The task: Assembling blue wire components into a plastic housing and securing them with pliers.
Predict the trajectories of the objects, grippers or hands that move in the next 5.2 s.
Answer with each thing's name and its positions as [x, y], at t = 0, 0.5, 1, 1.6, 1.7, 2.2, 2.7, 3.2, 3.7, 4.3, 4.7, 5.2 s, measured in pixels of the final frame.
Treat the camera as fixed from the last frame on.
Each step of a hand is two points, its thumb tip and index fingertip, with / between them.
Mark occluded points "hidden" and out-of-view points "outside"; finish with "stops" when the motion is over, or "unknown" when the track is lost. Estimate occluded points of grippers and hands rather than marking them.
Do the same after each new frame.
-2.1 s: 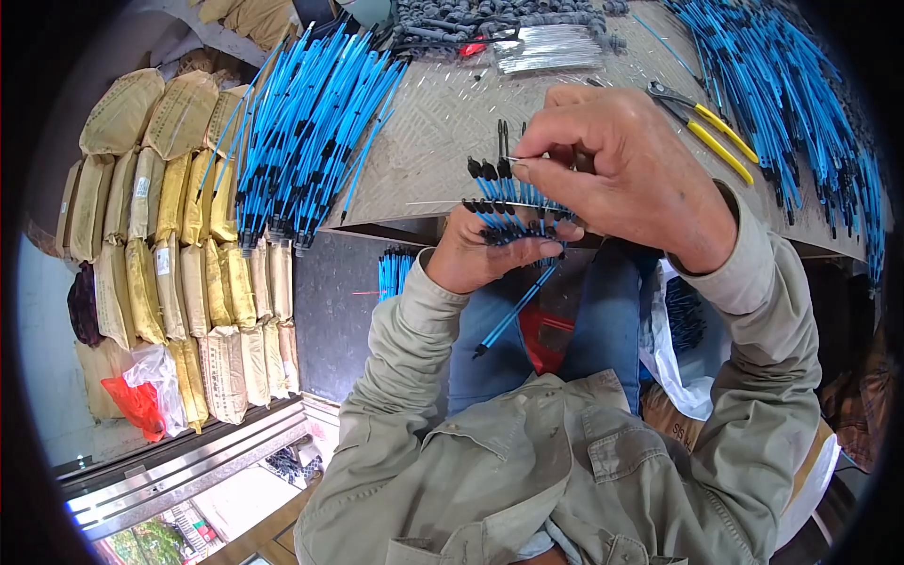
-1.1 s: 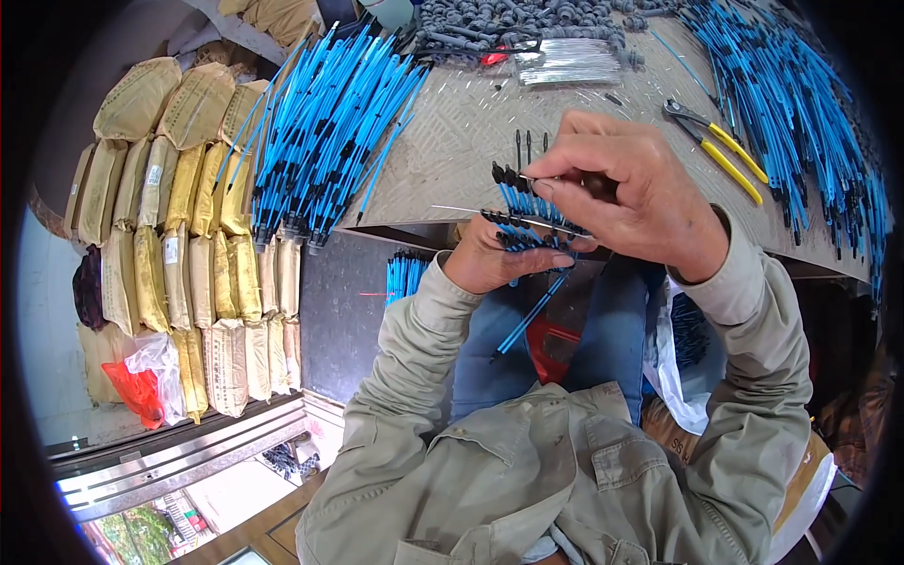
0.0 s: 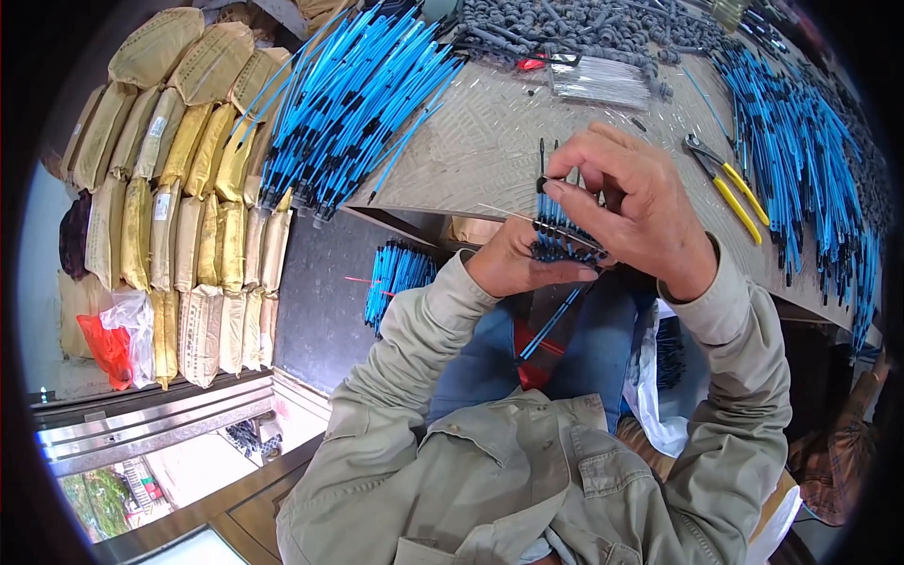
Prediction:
bundle of blue ribs with black tips: [565, 232] [585, 233] [580, 233] [577, 268] [575, 273] [574, 265] [564, 259] [563, 257] [565, 261] [569, 266] [562, 271] [563, 273]
thin metal wire: [554, 179] [594, 198] [580, 203] [588, 296] [575, 324] [599, 280] [570, 242] [569, 242] [563, 285] [571, 297] [559, 307] [557, 309]
left hand: [583, 283]/[597, 257] [584, 283]/[604, 263] [585, 282]/[608, 271] [573, 309]/[601, 307] [573, 300]/[601, 294] [564, 321]/[601, 290] [508, 326]/[551, 265] [504, 278]/[564, 209] [545, 241]/[601, 220] [553, 241]/[603, 221] [547, 245]/[601, 222] [533, 248]/[600, 222]
right hand: [561, 196]/[564, 183] [617, 175]/[598, 164] [592, 232]/[572, 177] [579, 258]/[560, 197] [579, 259]/[560, 199] [579, 243]/[565, 187] [578, 214]/[563, 168] [586, 187]/[572, 149] [615, 94]/[604, 83] [622, 76]/[622, 77] [645, 179]/[637, 175] [647, 172]/[636, 169]

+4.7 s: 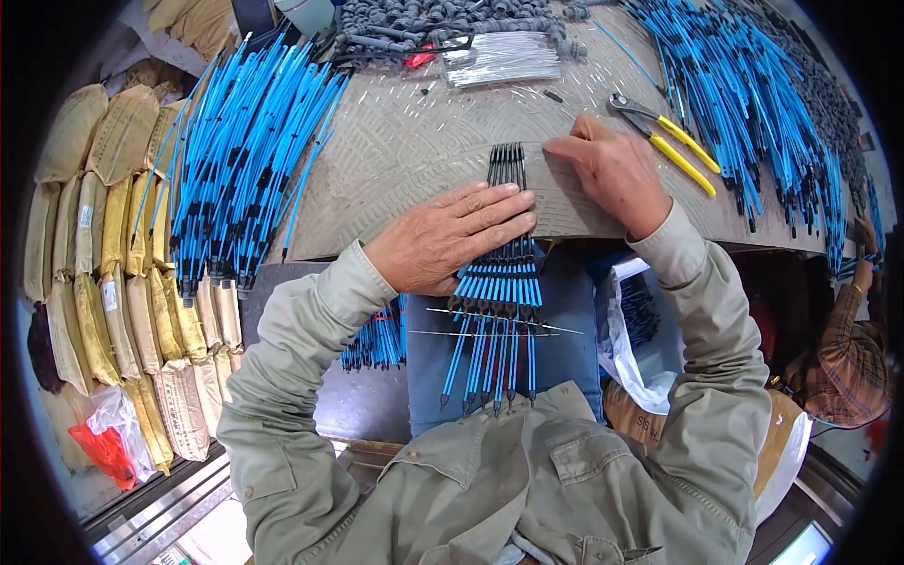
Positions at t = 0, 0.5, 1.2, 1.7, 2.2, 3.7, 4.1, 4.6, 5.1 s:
bundle of blue ribs with black tips: [500, 280] [501, 281] [513, 279] [516, 279] [503, 269] [514, 262] [513, 265] [522, 248] [629, 290]
thin metal wire: [506, 319] [504, 321] [538, 308] [554, 304] [523, 246] hidden hidden hidden hidden
left hand: [477, 255]/[530, 216] [464, 260]/[529, 217] [468, 258]/[533, 216] [477, 288]/[536, 219] [497, 300]/[540, 213] [548, 265]/[540, 185] [553, 261]/[536, 184] [533, 257]/[521, 201] [586, 326]/[581, 287]
right hand: [571, 155]/[562, 152] [573, 147]/[559, 146] [567, 140]/[557, 137] [544, 139]/[532, 127] [611, 216]/[597, 205] [533, 279]/[530, 257] [559, 250]/[548, 220] [509, 269]/[510, 208] [630, 315]/[620, 268]

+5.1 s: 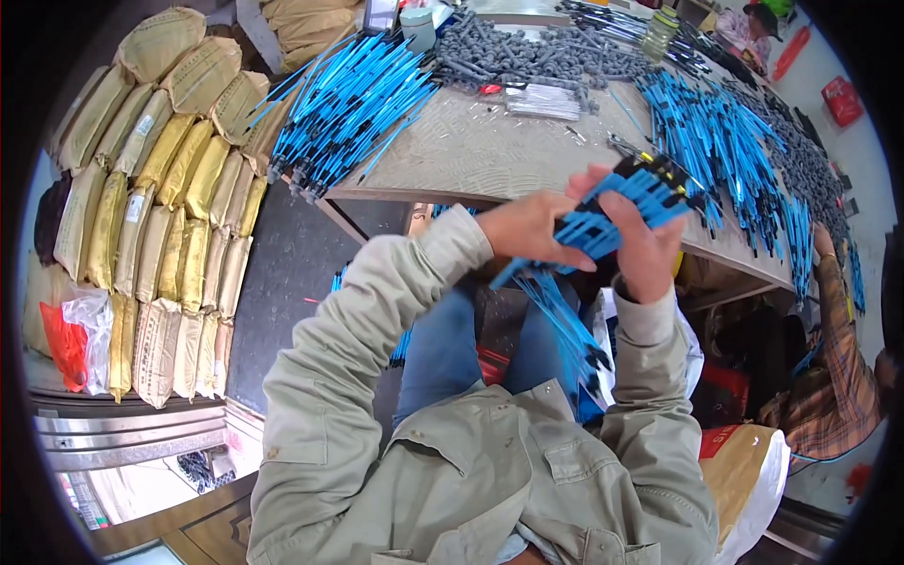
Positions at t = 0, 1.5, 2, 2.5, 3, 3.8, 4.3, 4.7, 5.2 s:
bundle of blue ribs with black tips: [607, 219] [588, 329] [559, 340] [566, 341] [572, 338] [577, 339] [563, 339] [568, 344] [560, 348]
gray plastic hub: hidden [587, 216] [528, 277] [540, 279] [557, 277] [563, 282] [547, 283] [549, 288] [538, 296]
left hand: [577, 268]/[575, 243] [589, 208]/[598, 199] [514, 265]/[525, 254] [525, 280]/[534, 263] [553, 301]/[548, 264] [562, 310]/[559, 273] [546, 298]/[540, 269] [545, 303]/[546, 274] [534, 307]/[538, 279]
right hand: [605, 201]/[597, 175] [575, 323]/[571, 319] [548, 323]/[538, 310] [554, 323]/[547, 308] [562, 322]/[557, 307] [563, 327]/[560, 313] [548, 327]/[547, 310] [557, 320]/[564, 294] [550, 334]/[552, 313]

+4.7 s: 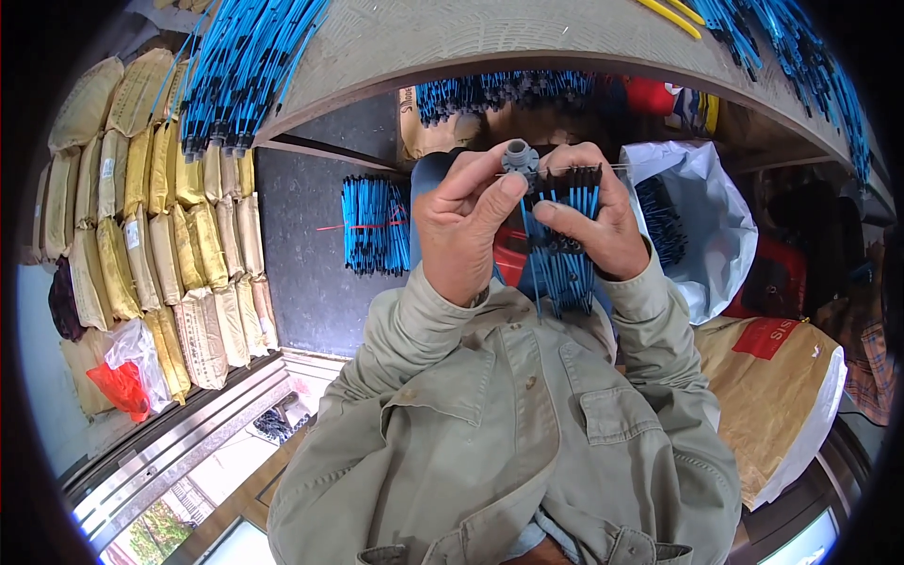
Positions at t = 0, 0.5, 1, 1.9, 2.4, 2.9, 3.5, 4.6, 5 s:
bundle of blue ribs with black tips: [564, 237] [555, 242] [563, 261] [559, 278] [550, 298] [585, 280] [545, 233] [573, 252] [535, 220]
gray plastic hub: [520, 161] [507, 175] [526, 204] [525, 241] [521, 261] [577, 228] [510, 181] [528, 177] [481, 172]
left hand: [517, 183]/[513, 142] [501, 191]/[505, 150] [519, 224]/[536, 181] [515, 251]/[540, 223] [504, 264]/[531, 241] [555, 255]/[581, 197] [519, 215]/[515, 160] [544, 209]/[546, 161] [494, 188]/[487, 148]
right hand: [544, 204]/[548, 166] [538, 224]/[539, 192] [555, 239]/[553, 194] [557, 249]/[550, 235] [547, 265]/[533, 255] [583, 263]/[563, 253] [542, 218]/[551, 208] [545, 222]/[553, 184] [537, 223]/[546, 189]

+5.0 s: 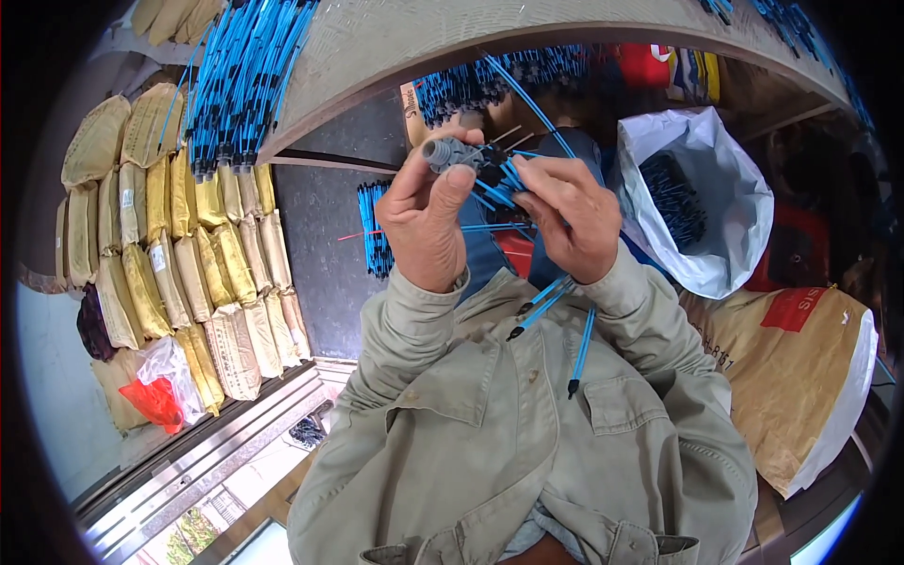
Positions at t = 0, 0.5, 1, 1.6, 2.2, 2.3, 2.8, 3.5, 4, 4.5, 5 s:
bundle of blue ribs with black tips: [511, 195] [508, 184] [524, 204] [554, 177] [545, 147] [538, 123] [513, 161] [522, 196] [507, 205] [523, 230] [539, 248]
gray plastic hub: [449, 155] [451, 149] [472, 156] [506, 86] [494, 53] [487, 59] [453, 98] [452, 139] [453, 185] [465, 228] [490, 251]
left hand: [463, 168]/[455, 133] [457, 163]/[452, 123] [494, 172]/[478, 131] [523, 115]/[517, 83] [511, 68]/[511, 56] [500, 56]/[504, 48] [465, 117]/[469, 90] [461, 160]/[469, 124] [479, 199]/[480, 155] [484, 249]/[495, 200] [533, 251]/[515, 217]
right hand: [519, 200]/[515, 162] [525, 180]/[496, 140] [548, 181]/[517, 147] [633, 159]/[565, 141] [720, 156]/[571, 184] [693, 208]/[555, 236] [540, 166]/[532, 115] [526, 179]/[502, 134] [522, 219]/[500, 179] [537, 236]/[527, 223] [548, 248]/[544, 243]

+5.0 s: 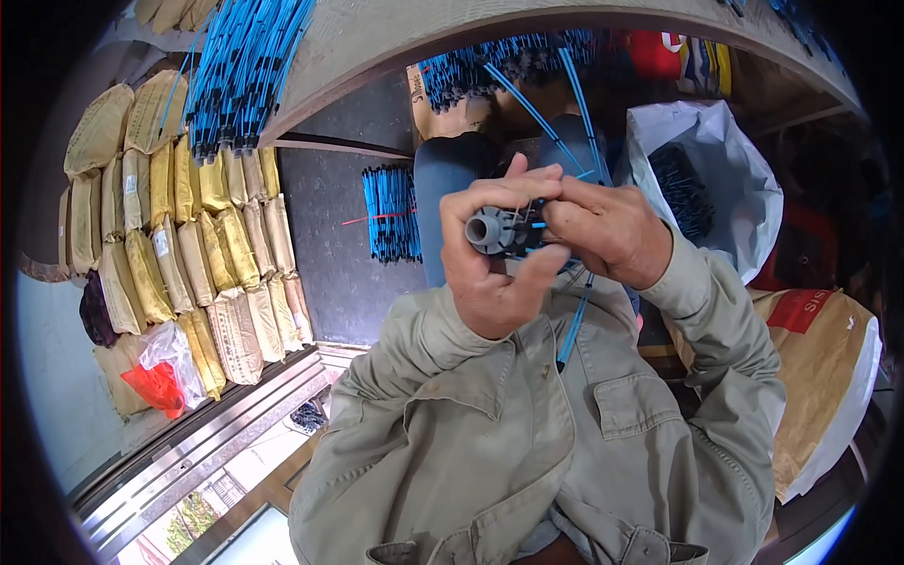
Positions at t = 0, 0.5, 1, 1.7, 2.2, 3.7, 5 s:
bundle of blue ribs with black tips: [542, 229] [578, 234] [405, 218] [357, 252] [370, 245] [369, 203] [352, 188]
gray plastic hub: [490, 230] [540, 240] [321, 222] [307, 216] [349, 204] [362, 189] [343, 174]
left hand: [535, 231]/[517, 196] [580, 241]/[559, 221] [360, 207]/[328, 198] [333, 209]/[308, 207] [376, 198]/[345, 189] [392, 195]/[361, 170] [376, 171]/[349, 154]
right hand: [553, 231]/[548, 226] [581, 251]/[601, 251] [569, 150]/[553, 139] [395, 322]/[383, 318] [389, 195]/[363, 188] [367, 162]/[356, 158] outside

